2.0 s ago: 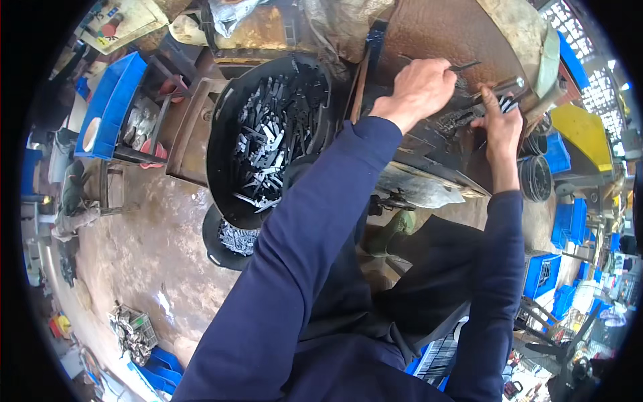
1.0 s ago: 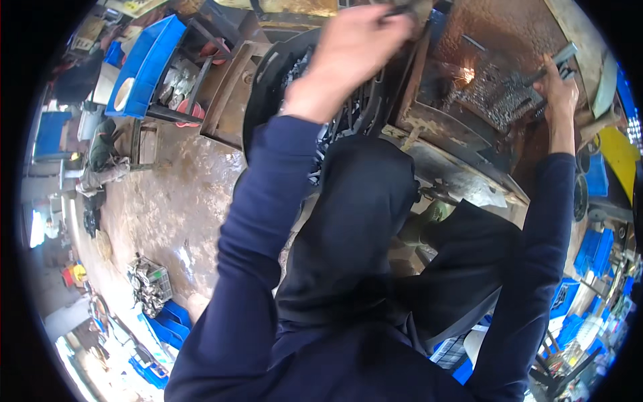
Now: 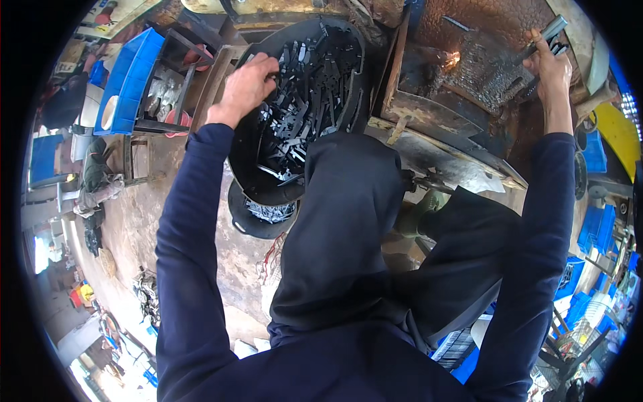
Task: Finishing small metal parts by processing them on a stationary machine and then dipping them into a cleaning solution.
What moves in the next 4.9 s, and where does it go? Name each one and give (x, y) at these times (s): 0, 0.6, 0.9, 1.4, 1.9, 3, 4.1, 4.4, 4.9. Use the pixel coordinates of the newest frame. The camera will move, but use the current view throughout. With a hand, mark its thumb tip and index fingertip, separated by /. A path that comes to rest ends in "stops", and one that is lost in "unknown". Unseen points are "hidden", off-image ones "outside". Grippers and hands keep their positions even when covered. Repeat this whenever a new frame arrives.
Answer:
metal grinding jig with tube handle: (506, 68) (505, 65) (504, 66) (506, 67) (509, 65) (512, 66) (527, 74) (531, 76) (518, 69)
dark flat metal blade blanks: hidden (264, 125) (275, 135) (261, 143) hidden (260, 121) hidden hidden hidden
left hand: (271, 82)/(274, 70) (265, 126)/(263, 123) (274, 138)/(276, 132) (258, 147)/(261, 139) (277, 182)/(277, 167) (257, 132)/(253, 125) (572, 43)/(563, 48) (584, 84)/(567, 63) (552, 59)/(524, 37)
right hand: (532, 30)/(529, 33) (530, 28)/(526, 34) (531, 29)/(527, 36) (533, 29)/(528, 36) (533, 30)/(529, 37) (535, 33)/(531, 38) (536, 41)/(530, 39) (534, 53)/(530, 51) (491, 44)/(488, 45)

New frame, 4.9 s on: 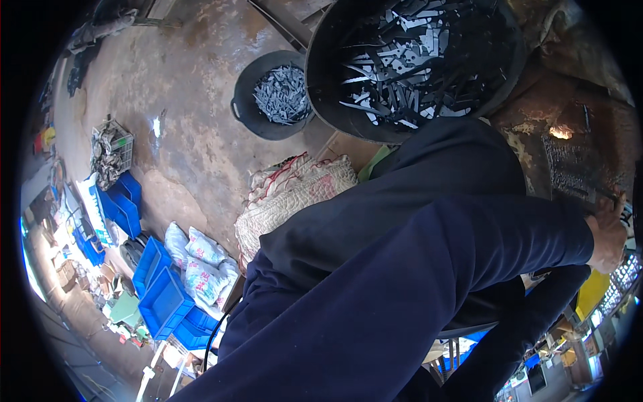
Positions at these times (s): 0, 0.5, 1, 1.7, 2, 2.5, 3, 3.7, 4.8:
metal grinding jig with tube handle: (587, 181) (586, 178) (583, 179) (587, 181) (588, 185) (584, 177) (630, 198) (591, 187) (542, 228)
bunch of thin metal blades: hidden hidden hidden hidden hidden hidden hidden (612, 211) (568, 244)
dark flat metal blade blanks: hidden hidden hidden hidden hidden hidden (624, 223) (627, 175) (563, 159)
left hand: (618, 221)/(619, 193) (625, 217)/(625, 208) (621, 219)/(612, 221) (602, 216)/(590, 209) (607, 230)/(600, 218) (612, 260)/(611, 247) (615, 223)/(610, 206) (620, 187)/(607, 172) (558, 154)/(556, 141)
right hand: (587, 148)/(583, 143) (568, 128)/(564, 125) (550, 112)/(545, 110) (517, 82)/(513, 81) (518, 85)/(514, 86) (583, 160)/(581, 161) (613, 181)/(609, 180) (615, 191)/(608, 189) (560, 232)/(559, 224)

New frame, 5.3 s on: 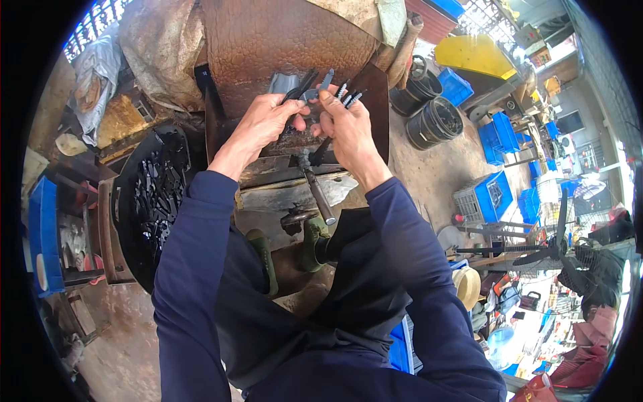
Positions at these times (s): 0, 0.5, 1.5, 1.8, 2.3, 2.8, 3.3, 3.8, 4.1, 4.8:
metal grinding jig with tube handle: (305, 165) (305, 165) (305, 165) (305, 165) (297, 160) (307, 117) (312, 75) (310, 75) (300, 82) (293, 83)
bunch of thin metal blades: (347, 97) (351, 104) (368, 114) (348, 151) (349, 135) (350, 116) (341, 42) (333, 38) stops
dark flat metal blade blanks: (299, 88) (268, 97) (280, 97) (270, 96) (269, 95) (287, 70) (288, 63) (279, 63) (229, 54) (157, 129)
left hand: (301, 104)/(303, 113) (262, 111)/(262, 116) (267, 104)/(263, 106) (258, 105)/(255, 103) (259, 104)/(255, 104) (278, 82)/(275, 83) (278, 80)/(276, 78) (268, 80)/(267, 81) (221, 74)/(226, 80) (161, 137)/(154, 145)
right hand: (328, 91)/(321, 91) (328, 100)/(326, 103) (357, 103)/(351, 112) (330, 160)/(325, 156) (324, 197)/(314, 183) (319, 117)/(318, 110) (315, 44)/(318, 47) (308, 41)/(315, 45) (306, 41)/(309, 48) (303, 41)/(307, 45)

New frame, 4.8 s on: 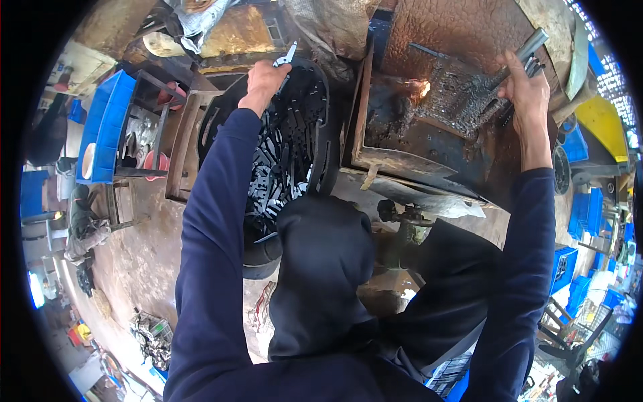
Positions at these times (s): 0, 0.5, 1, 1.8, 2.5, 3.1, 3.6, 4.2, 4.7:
dark flat metal blade blanks: (285, 57) (294, 58) (269, 55) hidden hidden hidden hidden hidden hidden
dark flat metal blade blanks: hidden hidden hidden (260, 154) (252, 186) (252, 182) (255, 189) (243, 163) (236, 138)
left hand: (289, 68)/(276, 73) (292, 67)/(277, 68) (279, 62)/(270, 67) (251, 144)/(256, 150) (238, 186)/(248, 197) (255, 184)/(251, 172) (258, 199)/(250, 186) (243, 164)/(245, 171) (240, 154)/(252, 152)

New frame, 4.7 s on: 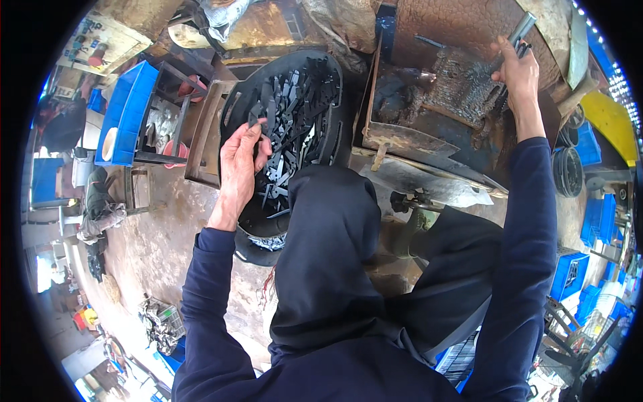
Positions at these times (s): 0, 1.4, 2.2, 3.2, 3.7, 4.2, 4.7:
dark flat metal blade blanks: (255, 117) (459, 21) (472, 49) (470, 53) (474, 58) stops
left hand: (258, 130)/(270, 129) (439, 45)/(443, 58) (458, 62)/(457, 72) (462, 67)/(454, 68) (464, 70)/(454, 69) (466, 71)/(454, 66) (466, 67)/(453, 60)

